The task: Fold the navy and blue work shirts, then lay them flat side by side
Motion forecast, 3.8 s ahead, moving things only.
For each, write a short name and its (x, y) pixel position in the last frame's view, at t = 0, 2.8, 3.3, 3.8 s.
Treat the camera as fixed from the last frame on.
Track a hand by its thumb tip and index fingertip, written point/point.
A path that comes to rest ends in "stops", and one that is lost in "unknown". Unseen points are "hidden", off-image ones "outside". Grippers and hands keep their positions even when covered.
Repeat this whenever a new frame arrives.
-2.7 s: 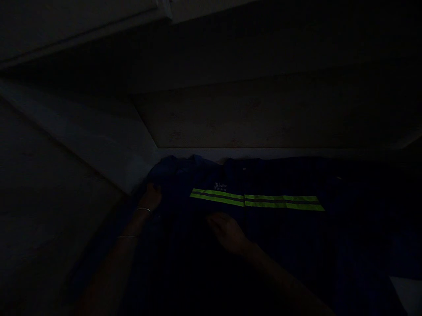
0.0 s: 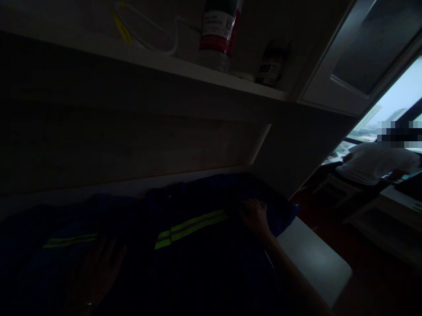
navy work shirt with wide reflective stripes: (198, 255) outside outside (216, 311)

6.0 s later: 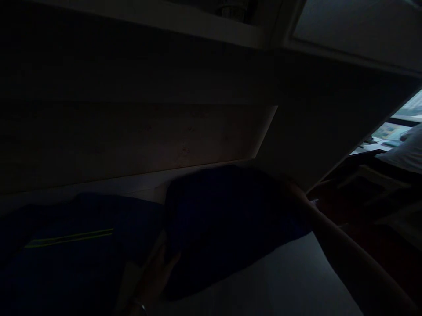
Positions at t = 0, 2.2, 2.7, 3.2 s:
navy work shirt with wide reflective stripes: (228, 224) (264, 213) stops
blue work shirt with thin reflective stripes: (66, 263) (157, 291) (136, 306) (143, 292)
left hand: (177, 246)/(172, 235) (100, 265)/(109, 252) outside (75, 244)/(77, 231)

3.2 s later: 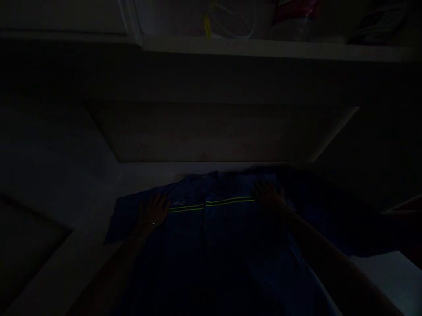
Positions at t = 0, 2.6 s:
blue work shirt with thin reflective stripes: (214, 250) (214, 240)
left hand: (169, 202)/(166, 194) (147, 200)/(146, 197)
right hand: (255, 191)/(254, 183) (277, 195)/(277, 194)

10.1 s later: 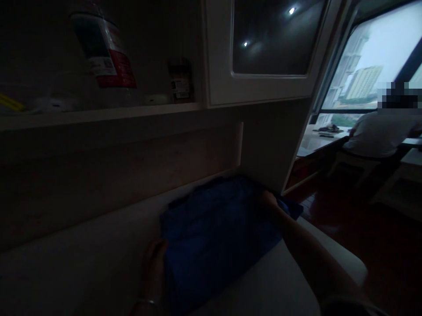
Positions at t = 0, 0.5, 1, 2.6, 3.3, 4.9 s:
blue work shirt with thin reflective stripes: (218, 237) (232, 264) (243, 275) outside outside outside
right hand: (258, 195)/(259, 196) (310, 228)/(303, 233) (284, 213)/(287, 208) unknown

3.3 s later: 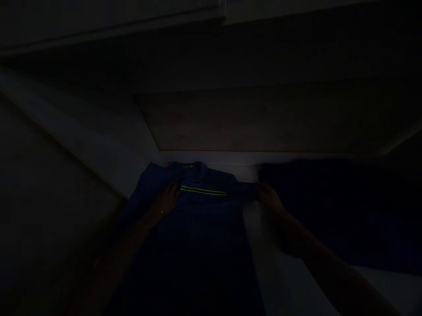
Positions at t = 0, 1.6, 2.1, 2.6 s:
blue work shirt with thin reflective stripes: (188, 246) (195, 209) (199, 210) (197, 206)
left hand: (180, 192)/(180, 184) (184, 178)/(184, 172) (200, 179)/(197, 173) (277, 190)/(274, 194)
right hand: (254, 190)/(250, 187) (228, 190)/(232, 180) (248, 200)/(246, 191) (402, 230)/(400, 221)

